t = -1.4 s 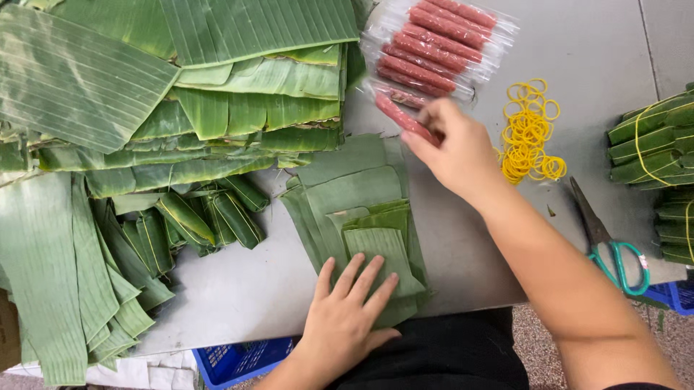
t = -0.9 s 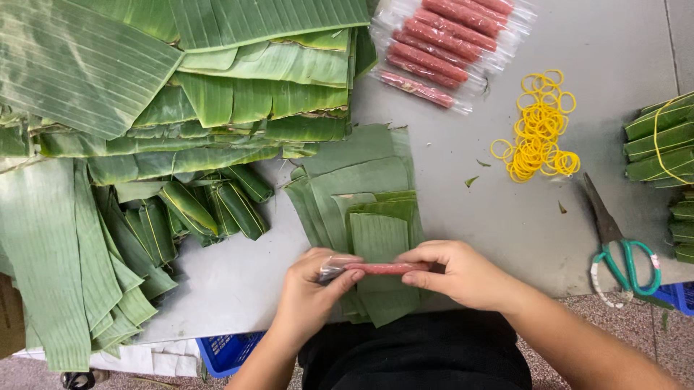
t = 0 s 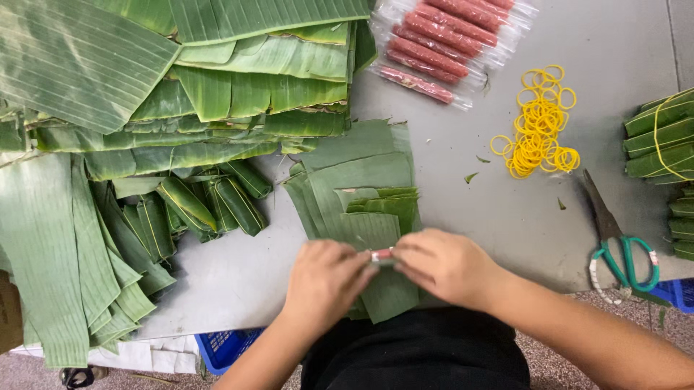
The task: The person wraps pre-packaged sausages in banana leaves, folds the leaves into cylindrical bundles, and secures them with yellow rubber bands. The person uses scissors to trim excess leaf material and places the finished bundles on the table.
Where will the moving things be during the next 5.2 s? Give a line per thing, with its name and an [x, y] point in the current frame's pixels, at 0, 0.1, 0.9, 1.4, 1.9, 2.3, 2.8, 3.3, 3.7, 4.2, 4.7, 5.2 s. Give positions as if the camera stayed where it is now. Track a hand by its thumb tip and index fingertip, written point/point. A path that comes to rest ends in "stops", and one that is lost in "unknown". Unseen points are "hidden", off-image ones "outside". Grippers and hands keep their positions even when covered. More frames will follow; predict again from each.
plastic-wrapped pink sausage: [382, 256] [378, 252] [350, 226] hidden hidden hidden hidden hidden hidden hidden hidden hidden
small banana leaf wrapper: [385, 271] [383, 265] [370, 217] [380, 243] [375, 241] hidden hidden hidden hidden hidden hidden hidden
large banana leaf wrapper: [358, 175] [358, 175] [358, 175] [358, 175] [376, 199] [376, 216] [365, 183] [377, 251] [388, 260] [401, 286] [423, 290] [436, 292]
left hand: [371, 270]/[366, 251] [369, 251]/[365, 236] [366, 319]/[389, 296] [367, 251]/[370, 240] [373, 258]/[370, 238] [371, 229]/[367, 215] [359, 205]/[355, 169] [382, 266]/[382, 233] [394, 267]/[390, 228] [397, 303]/[386, 217] [379, 292]/[428, 253] [407, 316]/[407, 229]
right hand: [398, 267]/[390, 245] [397, 259]/[385, 241] [391, 239]/[378, 217] [396, 258]/[399, 230] [391, 258]/[386, 232] [390, 236]/[380, 212] [373, 201]/[366, 171] [388, 237]/[367, 206] [397, 299]/[370, 252] [401, 315]/[378, 246] [401, 292]/[393, 282] [415, 243]/[402, 227]

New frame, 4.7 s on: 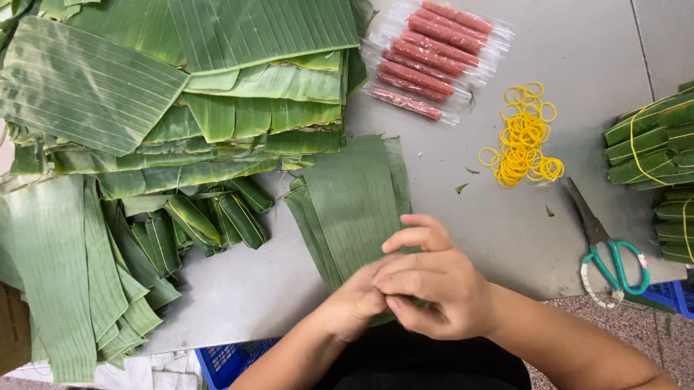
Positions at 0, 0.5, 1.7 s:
large banana leaf wrapper: [394, 278] [411, 286] [375, 267]
left hand: [372, 298]/[421, 262] [402, 323]/[400, 239] [364, 308]/[378, 218]
right hand: [394, 298]/[386, 288] [408, 252]/[396, 237] [400, 252]/[403, 249]

